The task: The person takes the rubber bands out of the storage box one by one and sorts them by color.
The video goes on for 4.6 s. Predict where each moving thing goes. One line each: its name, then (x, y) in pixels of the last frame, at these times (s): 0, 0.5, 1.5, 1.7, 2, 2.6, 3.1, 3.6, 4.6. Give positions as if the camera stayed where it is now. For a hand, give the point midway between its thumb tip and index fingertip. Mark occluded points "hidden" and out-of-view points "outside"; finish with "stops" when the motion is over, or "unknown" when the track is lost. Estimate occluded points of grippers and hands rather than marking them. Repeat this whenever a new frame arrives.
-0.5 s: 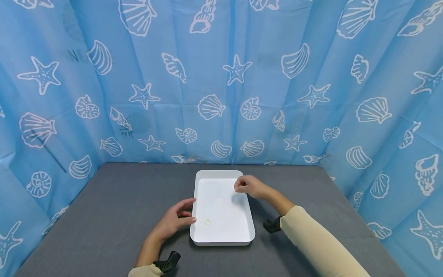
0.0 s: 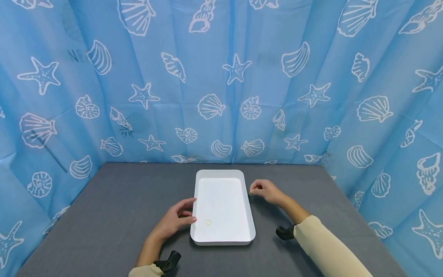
yellow rubber band: (252, 194) (264, 193) (274, 193) stops
right hand: (255, 192) (269, 192) (278, 192) (279, 192) (279, 191) (277, 186) (260, 180) (247, 181) (225, 199)

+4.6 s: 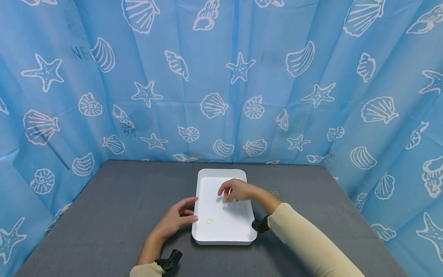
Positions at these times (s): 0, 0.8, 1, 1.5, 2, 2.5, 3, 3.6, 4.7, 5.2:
yellow rubber band: (210, 222) (210, 222) (210, 222) (210, 222) (211, 221) (214, 213) (226, 198) (243, 190) (276, 193) (281, 195)
right hand: (226, 198) (214, 215) (213, 217) (212, 220) (213, 219) (218, 212) (228, 197) (247, 189) (280, 192) (286, 194)

